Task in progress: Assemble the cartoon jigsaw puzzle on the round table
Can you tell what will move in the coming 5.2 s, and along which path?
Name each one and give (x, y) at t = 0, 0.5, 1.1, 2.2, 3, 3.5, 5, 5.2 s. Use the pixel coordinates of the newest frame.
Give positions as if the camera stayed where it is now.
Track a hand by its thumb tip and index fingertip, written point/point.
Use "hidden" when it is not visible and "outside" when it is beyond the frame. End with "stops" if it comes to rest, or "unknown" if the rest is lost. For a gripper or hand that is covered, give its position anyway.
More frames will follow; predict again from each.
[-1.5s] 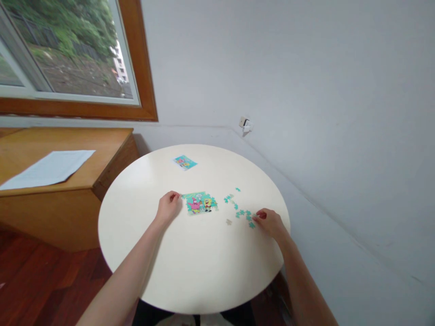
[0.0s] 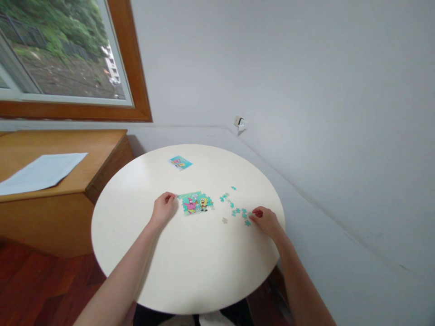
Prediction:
right hand: (252, 216)/(252, 214) (252, 214)/(251, 211) (253, 215)/(250, 211) (253, 216)/(248, 212) (225, 222)/(223, 220) (233, 215)/(230, 221) (234, 206)/(229, 205) (234, 207)/(229, 206)

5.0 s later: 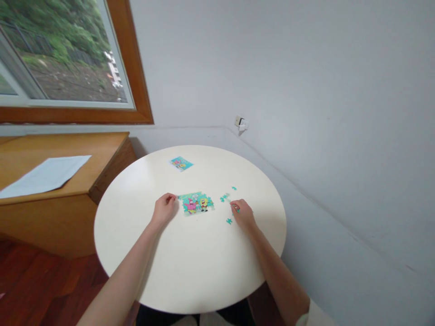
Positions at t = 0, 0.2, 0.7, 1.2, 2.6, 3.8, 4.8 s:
right hand: (234, 206)/(230, 205) (234, 207)/(230, 206) (234, 207)/(229, 207) (238, 203)/(233, 202) (254, 201)/(251, 198) (256, 201)/(252, 199) (233, 209)/(229, 210)

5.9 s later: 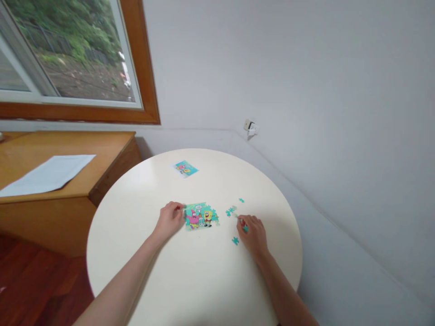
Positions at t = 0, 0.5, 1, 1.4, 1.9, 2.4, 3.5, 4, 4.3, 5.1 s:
left hand: (180, 212)/(184, 210) (191, 220)/(193, 212) (186, 219)/(190, 213) (177, 212)/(182, 209) stops
right hand: (240, 221)/(236, 220) (218, 222)/(220, 218) (219, 220)/(219, 221) (244, 205)/(243, 200) (255, 208)/(252, 204) (252, 209)/(248, 208) (235, 216)/(234, 215) (233, 218)/(228, 215) (229, 213)/(226, 211) (240, 209)/(236, 210)

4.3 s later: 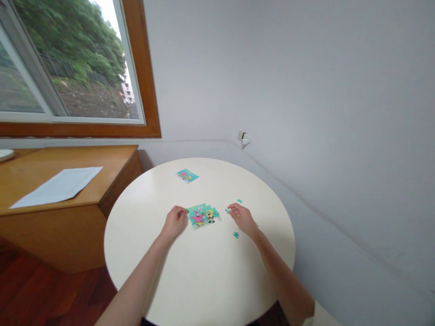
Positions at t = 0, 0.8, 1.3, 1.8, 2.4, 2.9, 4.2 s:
pale green jigsaw piece: (230, 211) (237, 217) stops
right hand: (229, 212)/(227, 210) (239, 208)/(235, 209) (244, 205)/(242, 202) (254, 217)/(251, 215) (254, 225)/(256, 224) (257, 226)/(254, 224) (250, 254)/(250, 239)

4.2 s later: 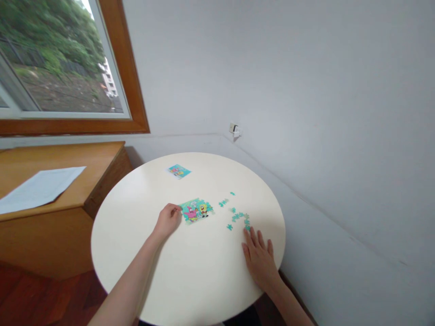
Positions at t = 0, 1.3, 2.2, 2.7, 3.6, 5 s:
teal jigsaw piece with grey back: (230, 227) (230, 227) (226, 228) (223, 227) (211, 212) (202, 225)
right hand: (244, 244)/(243, 230) (234, 228)/(231, 223) (228, 227)/(226, 228) (225, 228)/(224, 226) (212, 211)/(210, 214) (204, 225)/(198, 227)

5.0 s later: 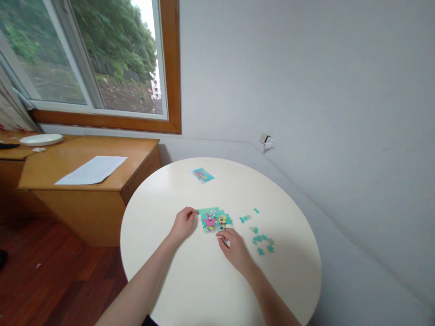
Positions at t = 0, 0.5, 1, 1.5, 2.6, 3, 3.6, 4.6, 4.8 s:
teal jigsaw piece with grey back: (219, 236) (218, 233) (223, 247) stops
left hand: (193, 214)/(197, 214) (194, 214)/(198, 215) (192, 215)/(198, 214) (188, 213)/(192, 209) (183, 210)/(186, 205) (186, 211)/(189, 206) (219, 212)/(217, 201) (213, 217)/(209, 204) (213, 219)/(208, 208)
right hand: (221, 238)/(215, 238) (223, 236)/(216, 238) (222, 232)/(218, 224) (216, 196)/(222, 180) (195, 211)/(202, 199) (202, 207)/(207, 199) (269, 224)/(272, 215) (268, 226)/(263, 222) (264, 233)/(261, 228)

